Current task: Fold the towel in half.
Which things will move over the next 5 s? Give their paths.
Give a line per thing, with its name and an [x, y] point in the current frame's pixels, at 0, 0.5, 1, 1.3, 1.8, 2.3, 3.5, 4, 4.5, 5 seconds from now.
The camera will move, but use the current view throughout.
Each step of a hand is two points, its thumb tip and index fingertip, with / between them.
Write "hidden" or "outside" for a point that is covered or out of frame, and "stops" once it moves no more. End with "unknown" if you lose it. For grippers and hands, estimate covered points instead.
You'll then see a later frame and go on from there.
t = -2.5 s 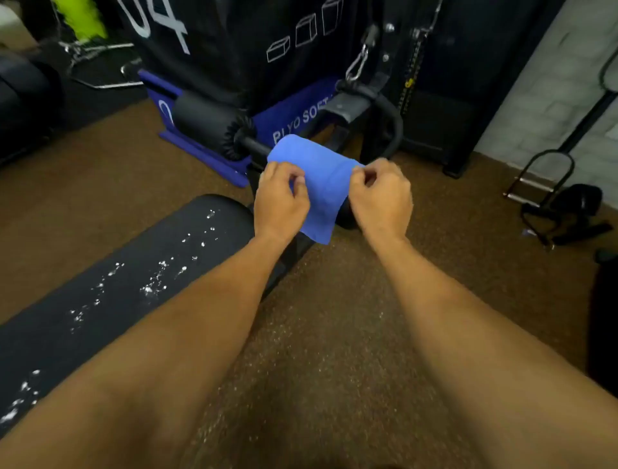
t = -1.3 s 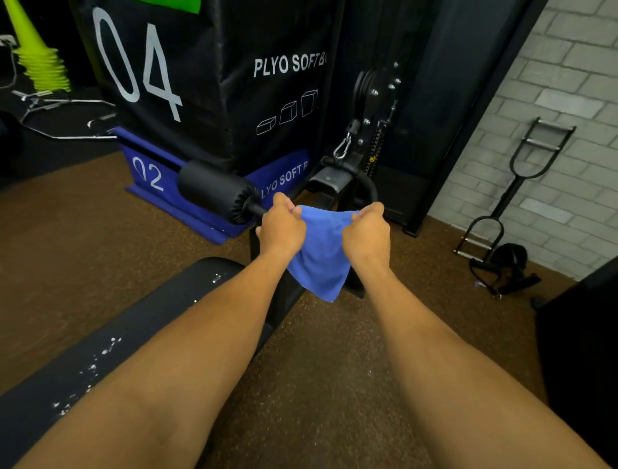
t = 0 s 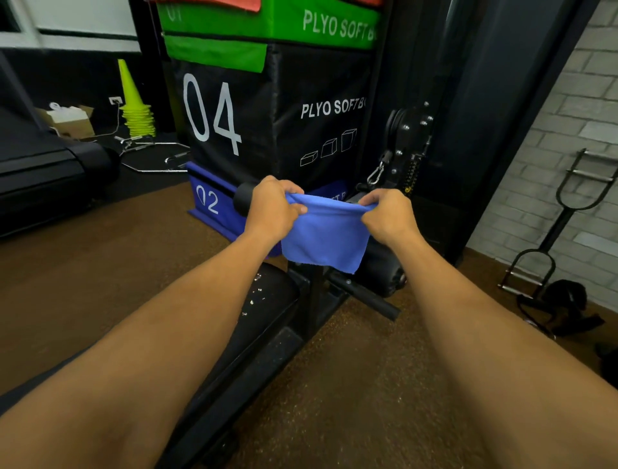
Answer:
blue towel: [327, 232] [308, 243] [293, 289] [287, 304] [285, 280] [277, 280] [265, 264] [268, 261] [258, 266] [265, 282]
left hand: [301, 205]/[299, 192] [275, 219]/[270, 222] [257, 282]/[243, 281] [251, 288]/[242, 287] [235, 271]/[242, 254] [238, 252]/[253, 235] [199, 246]/[219, 220] [194, 232]/[218, 219] [202, 240]/[208, 227] [218, 226]/[218, 209]
right hand: [376, 216]/[362, 206] [356, 214]/[343, 208] [339, 245]/[324, 248] [325, 253]/[315, 258] [322, 227]/[316, 228] [317, 235]/[312, 232] [326, 223]/[311, 202] [329, 221]/[314, 202] [299, 240]/[301, 233] [293, 266]/[290, 277]

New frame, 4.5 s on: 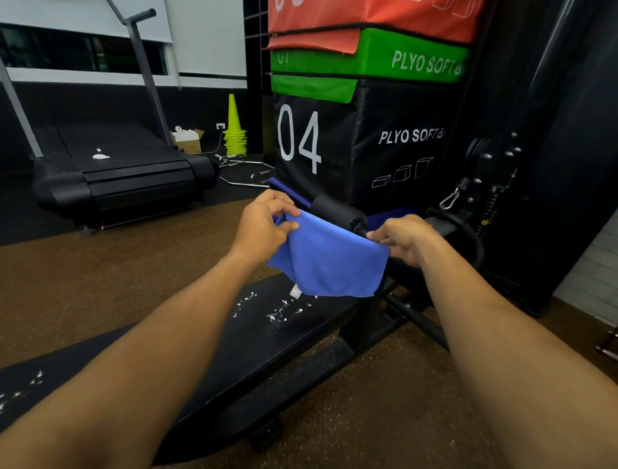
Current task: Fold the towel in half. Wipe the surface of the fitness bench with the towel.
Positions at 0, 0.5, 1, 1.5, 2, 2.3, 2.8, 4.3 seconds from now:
blue towel: [331, 257] [336, 271] [338, 250] [344, 268] [351, 309] [348, 332] [320, 295] [315, 302]
left hand: [291, 228]/[298, 218] [305, 219]/[308, 204] [296, 217]/[305, 204] [296, 229]/[301, 221] [293, 273]/[299, 275] [289, 302]/[295, 295] [272, 276]/[280, 278] [272, 254]/[277, 279]
right hand: [370, 241]/[372, 235] [362, 262]/[358, 271] [375, 221]/[367, 214] [377, 225]/[375, 217] [377, 261]/[386, 270] [361, 281]/[373, 287] [326, 249]/[333, 251] [310, 307]/[310, 288]

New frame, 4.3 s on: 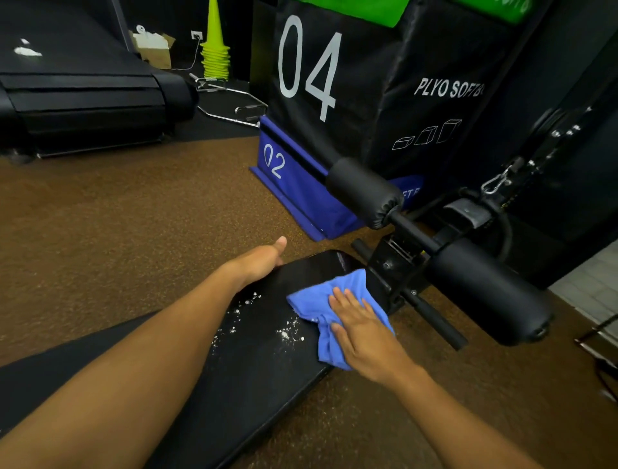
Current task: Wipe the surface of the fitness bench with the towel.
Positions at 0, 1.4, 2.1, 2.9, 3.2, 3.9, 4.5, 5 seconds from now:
blue towel: [340, 313] [327, 283] [324, 297] [351, 275] [325, 263] [301, 270] [269, 285] [263, 306]
left hand: [282, 238]/[288, 274] [289, 231]/[284, 262] [286, 235]/[285, 261] [280, 234]/[278, 259] [267, 231]/[266, 252] [255, 237]/[261, 279] [219, 240]/[226, 277] [227, 243]/[234, 278]
right hand: [334, 321]/[333, 292] [312, 281]/[310, 259] [306, 296]/[306, 271] [358, 257]/[359, 263] [315, 247]/[316, 254] [291, 253]/[296, 263] [241, 274]/[249, 289] [245, 313]/[233, 288]

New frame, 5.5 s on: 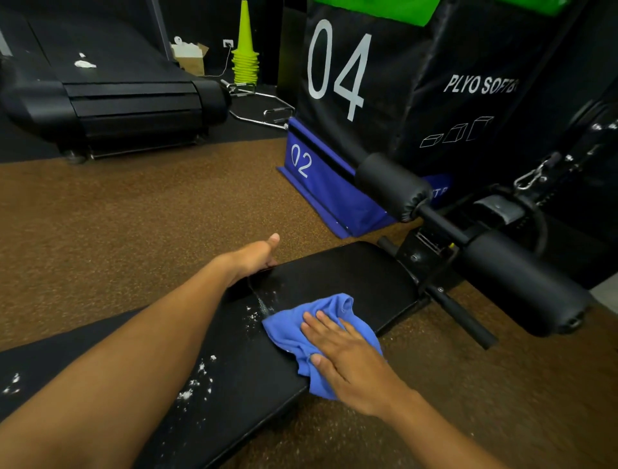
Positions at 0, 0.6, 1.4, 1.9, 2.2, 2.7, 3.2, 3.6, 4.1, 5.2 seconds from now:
blue towel: [322, 338] [293, 286] [347, 290] [307, 295] [275, 327] [278, 320] [262, 214] [263, 331] [261, 325] [255, 287]
left hand: [277, 237]/[280, 275] [274, 229]/[274, 268] [265, 234]/[269, 264] [257, 229]/[267, 261] [258, 239]/[263, 267] [257, 291]/[253, 285] [226, 215]/[225, 208] [237, 282]/[237, 291] [212, 252]/[216, 267] [206, 237]/[221, 263]
right hand: [313, 353]/[301, 318] [267, 283]/[264, 260] [340, 287]/[333, 267] [315, 276]/[301, 282] [276, 292]/[264, 279] [299, 269]/[292, 268] [308, 187]/[299, 183] [292, 323]/[303, 320] [207, 357]/[227, 290] [228, 285]/[230, 258]

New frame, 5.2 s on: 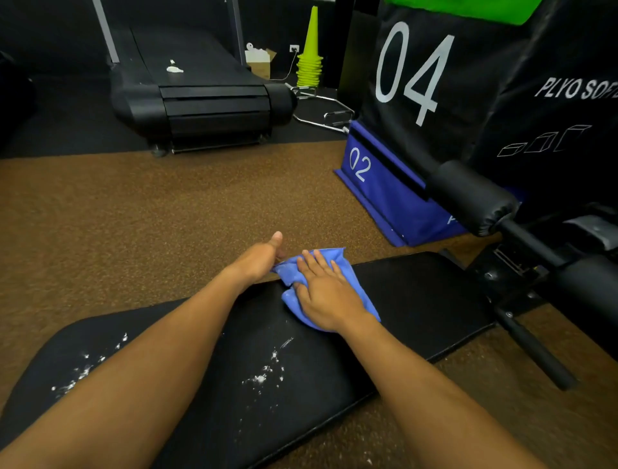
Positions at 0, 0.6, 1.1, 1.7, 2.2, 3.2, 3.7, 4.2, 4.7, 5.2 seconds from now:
blue towel: [323, 286] [356, 289] [335, 290] [354, 278] [346, 274] [320, 312] [365, 354] [444, 330] [448, 334] [410, 348]
left hand: [280, 233]/[289, 259] [284, 231]/[293, 259] [289, 234]/[295, 262] [288, 235]/[291, 258] [290, 227]/[283, 256] [307, 233]/[308, 273] [363, 251]/[348, 262] [368, 258]/[351, 263] [369, 254]/[347, 264] [367, 255]/[345, 266]
right hand: [298, 281]/[301, 255] [327, 279]/[325, 260] [311, 285]/[304, 267] [313, 273]/[316, 273] [336, 258]/[332, 266] [298, 317]/[290, 287] [342, 364]/[338, 324] [432, 337]/[430, 307] [427, 340]/[435, 311] [400, 363]/[394, 320]

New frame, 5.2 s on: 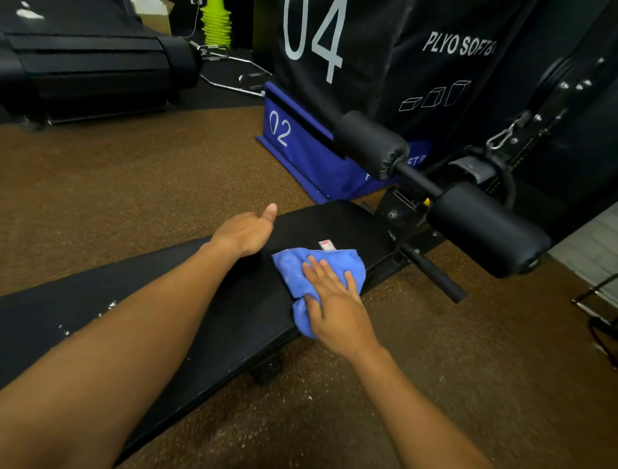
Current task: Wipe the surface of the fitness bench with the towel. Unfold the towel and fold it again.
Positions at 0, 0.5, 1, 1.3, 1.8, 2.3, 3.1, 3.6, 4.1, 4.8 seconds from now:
blue towel: [319, 282] [371, 241] [341, 272] [363, 256] [384, 213] [349, 212] [262, 231] [227, 251] [207, 283] [245, 239]
left hand: [274, 205]/[258, 220] [271, 203]/[256, 219] [271, 198]/[254, 211] [274, 199]/[254, 211] [269, 192]/[253, 206] [266, 185]/[256, 214] [211, 183]/[222, 220] [188, 217]/[190, 240] [166, 238]/[171, 252] [214, 199]/[226, 195]
right hand: [310, 296]/[305, 262] [367, 238]/[374, 220] [319, 277]/[343, 258] [346, 249]/[368, 237] [393, 193]/[390, 195] [349, 196]/[343, 201] [198, 227]/[201, 236] [179, 249]/[167, 240] [179, 273]/[167, 289] [252, 178]/[240, 188]

